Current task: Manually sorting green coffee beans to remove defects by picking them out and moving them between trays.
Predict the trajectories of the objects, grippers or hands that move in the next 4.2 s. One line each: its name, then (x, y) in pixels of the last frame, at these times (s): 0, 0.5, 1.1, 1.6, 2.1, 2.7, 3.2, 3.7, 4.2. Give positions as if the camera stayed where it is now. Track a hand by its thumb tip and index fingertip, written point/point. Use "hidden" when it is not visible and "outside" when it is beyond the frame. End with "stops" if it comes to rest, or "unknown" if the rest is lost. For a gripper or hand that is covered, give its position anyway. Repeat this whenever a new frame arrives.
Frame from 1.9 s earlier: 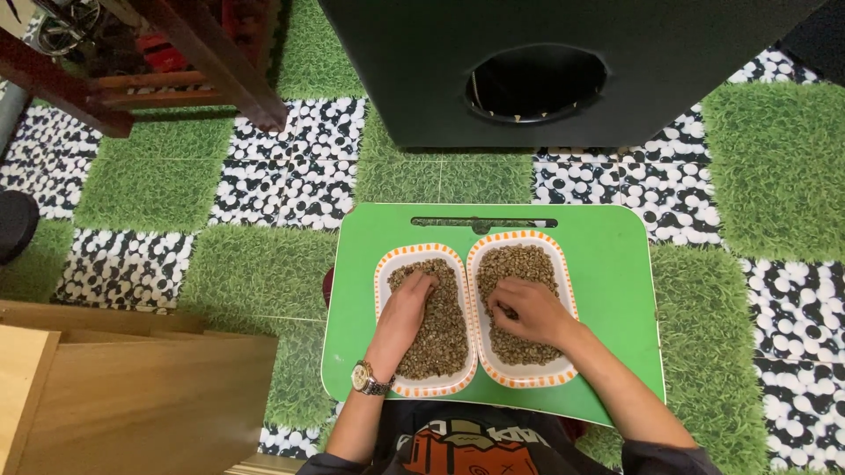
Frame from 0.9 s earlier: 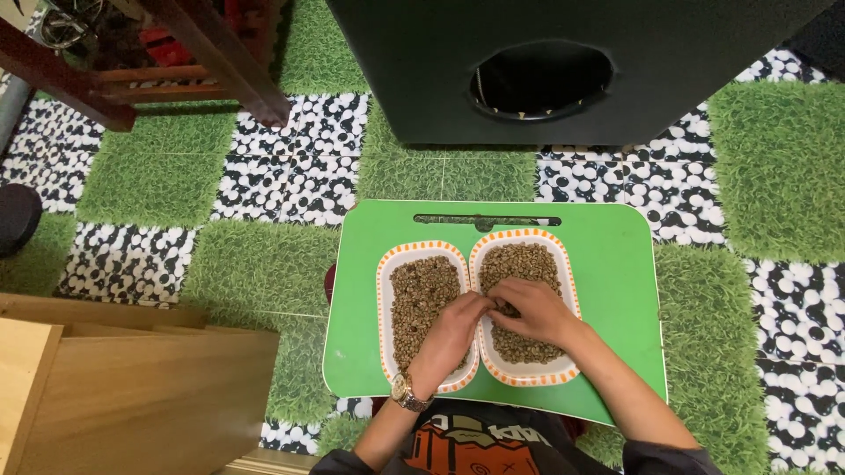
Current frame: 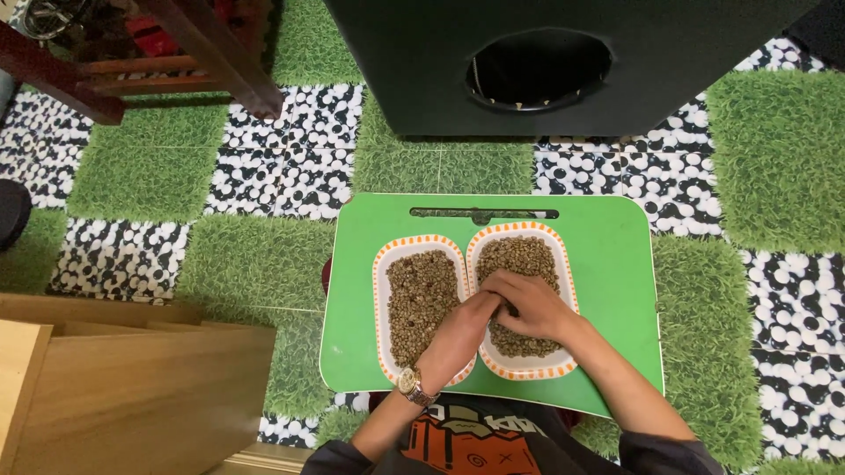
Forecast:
left hand: (487, 312)/(502, 299) (485, 315)/(503, 302) (482, 318)/(505, 306) (434, 286)/(419, 259) (429, 290)/(429, 262) (438, 288)/(444, 278) (443, 287)/(445, 276) (442, 286)/(446, 281) (443, 288)/(445, 283)
right hand: (498, 302)/(482, 291) (502, 304)/(483, 292) (500, 307)/(488, 291) (498, 293)/(491, 282) (496, 288)/(491, 281) stops

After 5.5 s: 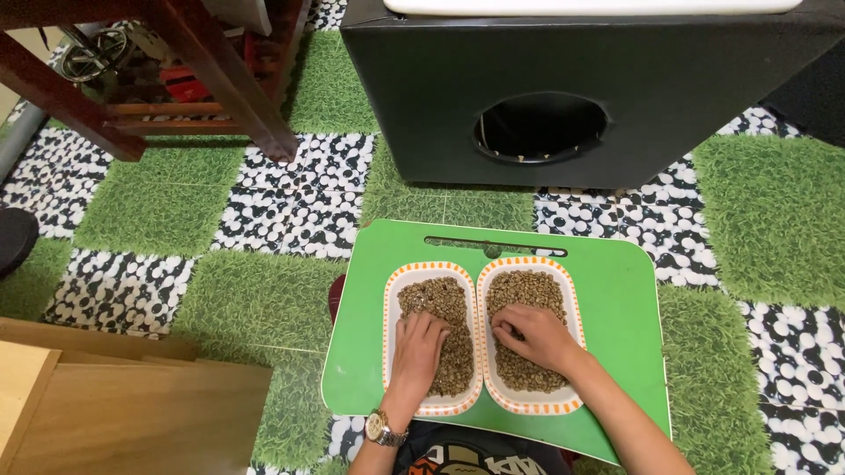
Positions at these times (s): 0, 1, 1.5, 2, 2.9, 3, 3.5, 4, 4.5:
left hand: (450, 332)/(447, 327) (490, 351)/(486, 347) (490, 348)/(489, 342) (498, 345)/(484, 343) (491, 349)/(487, 343) (491, 349)/(487, 342) (493, 351)/(487, 348) (471, 344)/(467, 336) (460, 343)/(458, 334)
right hand: (498, 332)/(498, 327) (494, 345)/(496, 343) (499, 344)/(506, 344) (491, 339)/(502, 344) (496, 343)/(505, 342) (498, 343)/(506, 341) (500, 342)/(500, 337) stops

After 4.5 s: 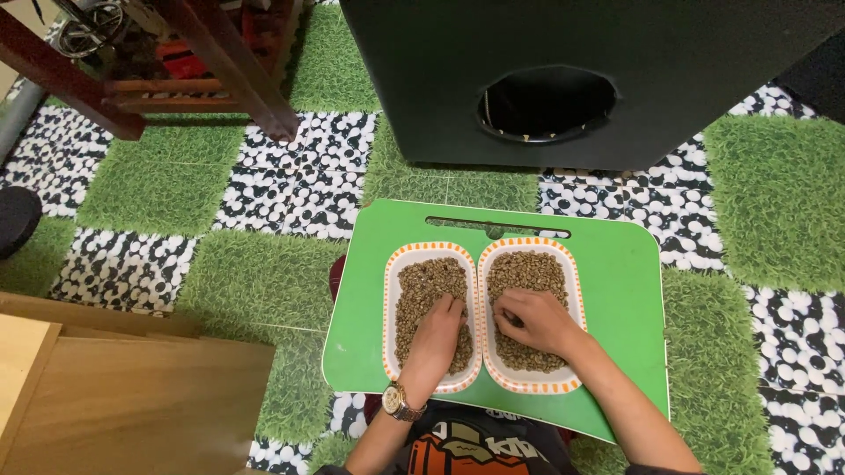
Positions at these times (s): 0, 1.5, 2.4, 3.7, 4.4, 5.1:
left hand: (462, 322)/(461, 314) (492, 325)/(487, 324) (494, 333)/(486, 333) (462, 315)/(454, 297) (454, 311)/(450, 313) (455, 312)/(450, 316)
right hand: (502, 318)/(503, 314) (492, 315)/(498, 322) (500, 321)/(506, 323) (500, 301)/(506, 310) stops

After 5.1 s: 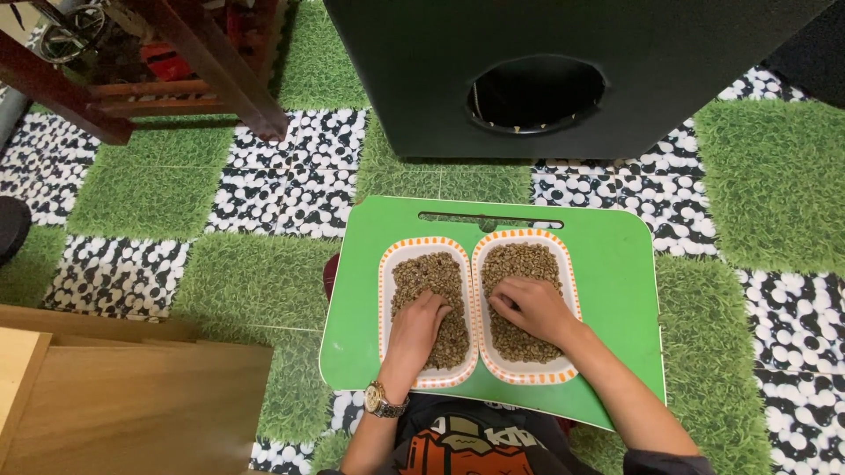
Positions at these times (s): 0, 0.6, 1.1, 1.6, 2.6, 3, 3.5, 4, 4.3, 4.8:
left hand: (449, 306)/(445, 310) (448, 306)/(445, 308) (453, 306)/(450, 297) (451, 306)/(450, 309) (450, 303)/(449, 310) (482, 312)/(484, 313) (494, 311)/(492, 317) stops
right hand: (492, 295)/(500, 304) (492, 296)/(499, 304) (491, 295)/(499, 304) (490, 295)/(500, 304) (491, 298)/(500, 304) (483, 311)/(497, 316) (486, 308)/(512, 315) (484, 309)/(506, 319) (486, 306)/(500, 318) (486, 307)/(512, 321)

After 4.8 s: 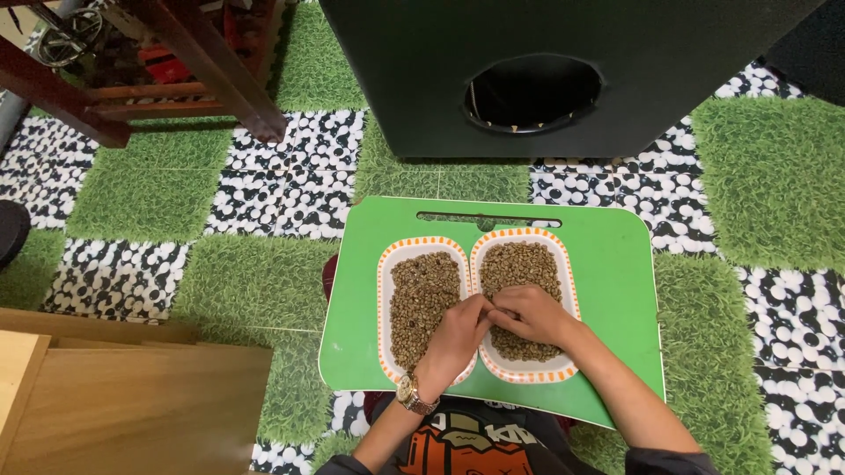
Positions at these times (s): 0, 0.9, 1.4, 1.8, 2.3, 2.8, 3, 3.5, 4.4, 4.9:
left hand: (493, 314)/(490, 316) (488, 310)/(489, 311) (485, 306)/(482, 307) (489, 312)/(490, 310) (488, 312)/(494, 307) (488, 311)/(483, 306) (493, 313)/(485, 306) (490, 311)/(488, 304) (509, 331)/(498, 327) (473, 310)/(464, 290)
right hand: (486, 307)/(512, 321) (486, 304)/(510, 318) (488, 303)/(494, 308) (488, 308)/(493, 308) (492, 306)/(494, 308) (488, 309)/(497, 307) (486, 314)/(492, 305) (494, 311)/(492, 304) (503, 297)/(511, 303) (499, 290)/(515, 302)

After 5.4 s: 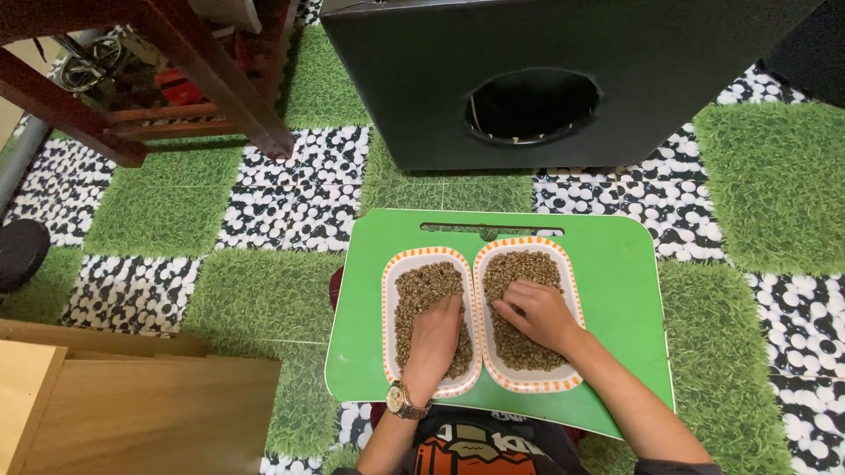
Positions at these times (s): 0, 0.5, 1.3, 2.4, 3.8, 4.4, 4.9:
pinch of green coffee beans: hidden hidden (486, 318) hidden (464, 318) (486, 317) (486, 324)
left hand: (461, 313)/(458, 308) (452, 311)/(455, 312) (486, 325)/(483, 326) (466, 316)/(463, 304) (465, 318)/(465, 317) (485, 318)/(484, 319) (488, 328)/(479, 327)
right hand: (494, 297)/(514, 313) (491, 298)/(514, 316) (484, 315)/(496, 319) (493, 296)/(508, 310) (487, 310)/(502, 319) (486, 313)/(495, 320) (486, 317)/(491, 323)

